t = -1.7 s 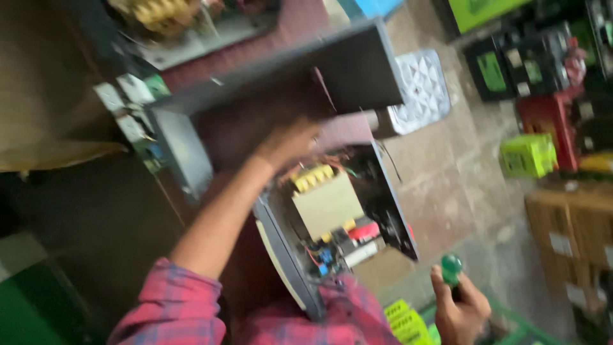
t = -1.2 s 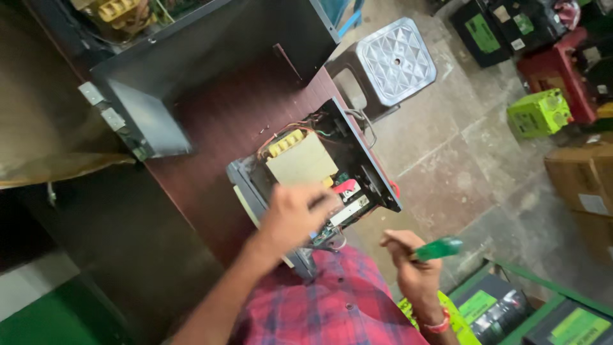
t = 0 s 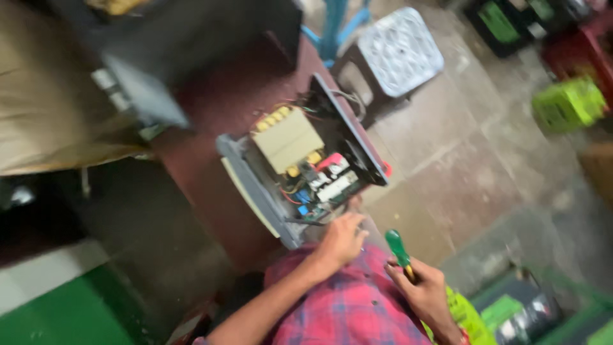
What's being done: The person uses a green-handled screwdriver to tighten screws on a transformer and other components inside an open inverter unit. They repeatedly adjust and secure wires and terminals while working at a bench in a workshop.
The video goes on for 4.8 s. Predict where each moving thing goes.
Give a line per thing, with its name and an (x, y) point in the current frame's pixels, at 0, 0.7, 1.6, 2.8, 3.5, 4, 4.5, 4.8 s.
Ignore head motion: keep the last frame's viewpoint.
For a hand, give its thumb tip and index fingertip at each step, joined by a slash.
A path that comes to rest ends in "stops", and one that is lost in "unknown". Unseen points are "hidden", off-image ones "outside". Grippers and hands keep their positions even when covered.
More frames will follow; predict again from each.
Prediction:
green-handled screwdriver: (403, 261) (374, 211) (368, 208) (348, 179) (359, 173) (382, 192) (386, 198) (380, 197)
left hand: (366, 230)/(364, 217) (320, 222)/(317, 218) (335, 233)/(331, 224) (284, 203)/(283, 200) (272, 191)/(270, 186) (298, 190)/(299, 184) (303, 192)/(303, 184) (280, 187)/(281, 178)
right hand: (392, 269)/(394, 262) (367, 222)/(367, 215) (347, 238)/(343, 232) (349, 195)/(346, 190) (350, 191)/(351, 181) (366, 211)/(369, 201) (364, 215)/(369, 206) (360, 213)/(364, 205)

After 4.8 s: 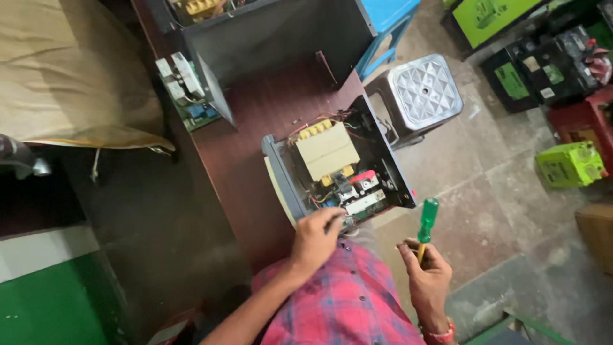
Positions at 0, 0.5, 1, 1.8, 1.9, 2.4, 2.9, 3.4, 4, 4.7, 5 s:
green-handled screwdriver: (424, 236) (427, 232) (429, 237) (432, 183) (431, 184) (437, 188) (400, 203) (389, 197) (415, 208) (430, 182) (427, 185)
red wire: (414, 195) (414, 195) (414, 195) (413, 195) (413, 194) (407, 198) (413, 187) (409, 176) (411, 177) (412, 178) (408, 185)
left hand: (341, 218)/(342, 209) (334, 213)/(333, 202) (390, 240)/(384, 214) (395, 208)/(390, 201) (396, 204)/(393, 202) (385, 198)/(388, 205) (378, 213)/(381, 216) (379, 212)/(382, 213) (382, 215)/(382, 212) (390, 220)/(385, 206) (393, 201)/(389, 195)
right hand: (405, 249)/(407, 242) (408, 246)/(409, 241) (410, 250)/(411, 245) (421, 190)/(415, 189) (419, 190)/(414, 189) (425, 195)/(422, 194) (394, 221)/(392, 216) (391, 215)/(389, 210) (409, 220)/(406, 217) (419, 193)/(415, 190) (415, 192)/(410, 190)

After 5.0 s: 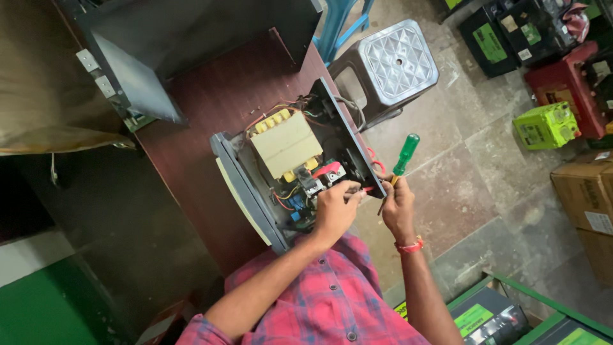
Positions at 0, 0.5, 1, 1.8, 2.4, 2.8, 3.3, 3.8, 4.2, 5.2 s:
green-handled screwdriver: (398, 172) (378, 183) (349, 192) (345, 191) (340, 185) (338, 186) (345, 188) (342, 184) (350, 184) (336, 185)
red wire: (374, 177) (362, 193) (375, 170) (375, 159) (375, 164) (374, 167) (374, 171) (373, 166) (372, 161) hidden
left hand: (361, 193)/(358, 186) (352, 193)/(349, 183) (353, 206)/(347, 200) (343, 210)/(350, 205) (333, 208)/(329, 198) (333, 205)/(328, 196) (335, 202)/(332, 196) (332, 199)/(331, 195) (332, 203)/(329, 192) (332, 203)/(327, 198)
right hand: (386, 181)/(381, 178) (380, 201)/(382, 196) (360, 206)/(360, 200) (352, 208)/(355, 202) (346, 200)/(346, 193) (346, 200)/(345, 193) (343, 199)/(346, 192) (343, 198)/(344, 192) (346, 196)/(346, 193) (340, 197)/(345, 190)

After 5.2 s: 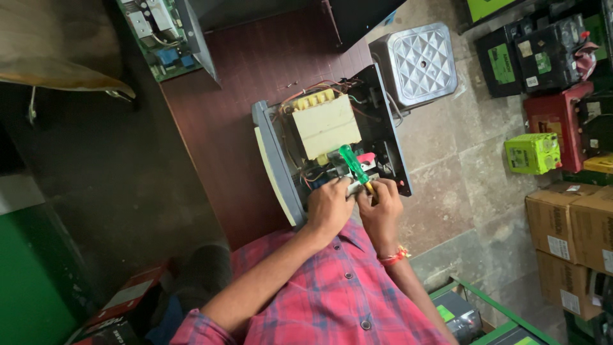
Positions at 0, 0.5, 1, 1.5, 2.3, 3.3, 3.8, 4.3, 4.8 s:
green-handled screwdriver: (361, 176) (356, 181) (360, 181) (357, 182) (360, 177) (426, 196) (422, 199) (412, 201) (413, 206)
left hand: (354, 194)/(350, 188) (354, 196)/(349, 191) (354, 195)/(349, 191) (352, 194)/(347, 192) (352, 195)/(349, 188) (432, 204)/(439, 188) (425, 209)/(437, 195) (433, 227)/(444, 206) (425, 222)/(453, 207)
right hand: (364, 189)/(370, 183) (363, 188)/(367, 188) (364, 187)/(368, 185) (360, 190)/(367, 183) (360, 186)/(367, 185) (394, 192)/(399, 190) (393, 195)/(396, 195) (390, 199)/(393, 193) (377, 200)/(388, 186)

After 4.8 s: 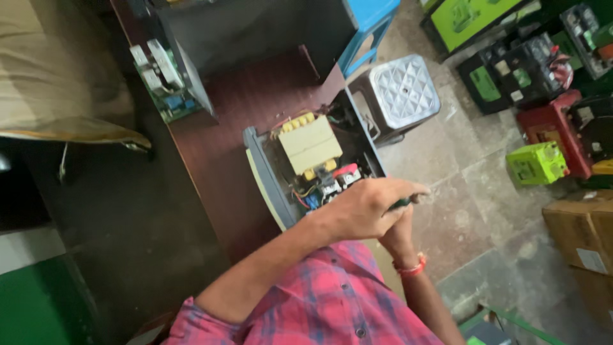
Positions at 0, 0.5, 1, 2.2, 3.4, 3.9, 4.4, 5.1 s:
green-handled screwdriver: (398, 204) (387, 209) (389, 205) (389, 201) (391, 202) (386, 196) (384, 197) (395, 207)
left hand: (403, 211)/(425, 192) (405, 215)/(424, 197) (410, 217)/(425, 199) (406, 214)/(420, 191) (411, 214)/(422, 196) (405, 203)/(416, 196) (411, 201)/(415, 194) (433, 208)/(420, 213)
right hand: (371, 208)/(378, 194) (368, 205)/(377, 190) (364, 208)/(376, 188) (366, 208)/(369, 196) (364, 207)/(373, 192) (367, 207)/(368, 199) stops

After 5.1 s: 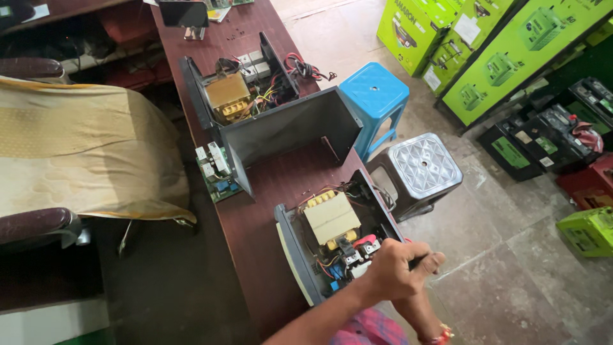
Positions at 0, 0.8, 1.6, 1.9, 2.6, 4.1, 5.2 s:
green-handled screwdriver: (414, 263) (403, 252) (412, 271) (416, 280) (397, 260) (408, 250) (423, 234)
left hand: (440, 259)/(431, 265) (425, 242)/(417, 246) (423, 251)/(404, 268) (435, 262)/(413, 275) (393, 276)/(405, 265) (385, 266)/(383, 252) (422, 293)/(409, 252)
right hand: (388, 274)/(393, 257) (389, 264)/(396, 247) (400, 280)/(398, 274) (401, 278)/(394, 270) (390, 274)/(379, 246) (452, 265)/(433, 246) (455, 241)/(451, 259)

